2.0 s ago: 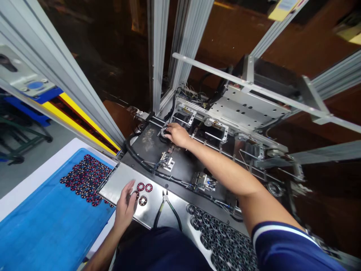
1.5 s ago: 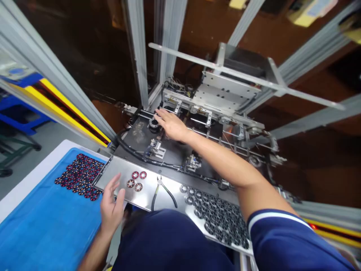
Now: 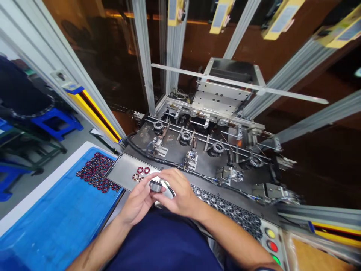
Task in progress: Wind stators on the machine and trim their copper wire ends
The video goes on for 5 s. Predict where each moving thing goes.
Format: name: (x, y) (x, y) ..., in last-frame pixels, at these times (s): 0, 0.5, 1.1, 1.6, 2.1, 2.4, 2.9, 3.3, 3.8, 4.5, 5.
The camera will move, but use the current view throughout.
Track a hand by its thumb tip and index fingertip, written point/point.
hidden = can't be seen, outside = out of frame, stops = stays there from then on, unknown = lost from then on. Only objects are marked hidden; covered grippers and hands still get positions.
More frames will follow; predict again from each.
grey unwound stator core: (156, 185) (159, 195) (186, 135) stops
grey unwound stator core: hidden hidden hidden hidden hidden hidden (202, 212) (191, 209) (154, 204) (163, 221) (223, 146)
left hand: (151, 184)/(158, 177) (157, 200)/(163, 185) (147, 185)/(149, 179) (146, 180)/(147, 177) (141, 181)/(142, 177) (143, 189)/(144, 184) (160, 197)/(159, 193) (164, 204)/(164, 198) (148, 201)/(153, 189) (161, 226)/(162, 210) (157, 199)/(156, 185)
right hand: (155, 194)/(154, 180) (166, 200)/(162, 204) (185, 135)/(184, 135) (183, 138)/(183, 135) (188, 141)/(185, 135) (188, 141)/(185, 136) (199, 218)/(198, 215) (190, 215)/(187, 216) (154, 212)/(152, 200) (172, 228)/(167, 229) (220, 145)/(217, 143)

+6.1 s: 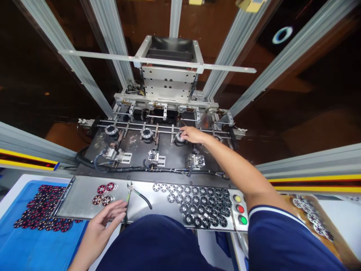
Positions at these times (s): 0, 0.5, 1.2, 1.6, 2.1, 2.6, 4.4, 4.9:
grey unwound stator core: hidden hidden (161, 205) (134, 217) (122, 229) (129, 247) (217, 140) (217, 139)
left hand: (123, 213)/(123, 202) (143, 217)/(144, 207) (140, 226)/(142, 213) (129, 219)/(139, 204) (122, 231)/(126, 213) (130, 249)/(134, 230) unknown
right hand: (178, 138)/(178, 135) (191, 198)/(188, 191) (159, 212)/(159, 211) (137, 223)/(136, 216) (127, 239)/(118, 228) (139, 255)/(134, 260) (215, 139)/(215, 135) (218, 154)/(214, 143)

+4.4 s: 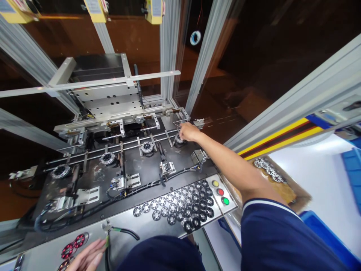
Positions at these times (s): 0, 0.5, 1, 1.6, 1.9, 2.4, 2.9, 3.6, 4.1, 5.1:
right hand: (177, 138)/(178, 134) (184, 151)/(178, 142) (164, 148)/(146, 148) (129, 156)/(110, 155) (124, 156)/(105, 159) (122, 156)/(105, 159) (115, 156)/(95, 152) (220, 215)/(224, 202) (220, 205)/(223, 194) (215, 201)/(217, 189)

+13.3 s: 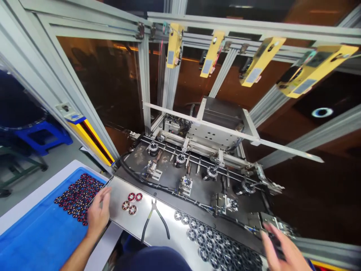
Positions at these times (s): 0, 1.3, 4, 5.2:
left hand: (108, 195)/(110, 187) (154, 155)/(156, 148) (200, 183)/(205, 175) (212, 187)/(216, 176)
right hand: (263, 234)/(267, 221) (156, 143)/(158, 144) unknown

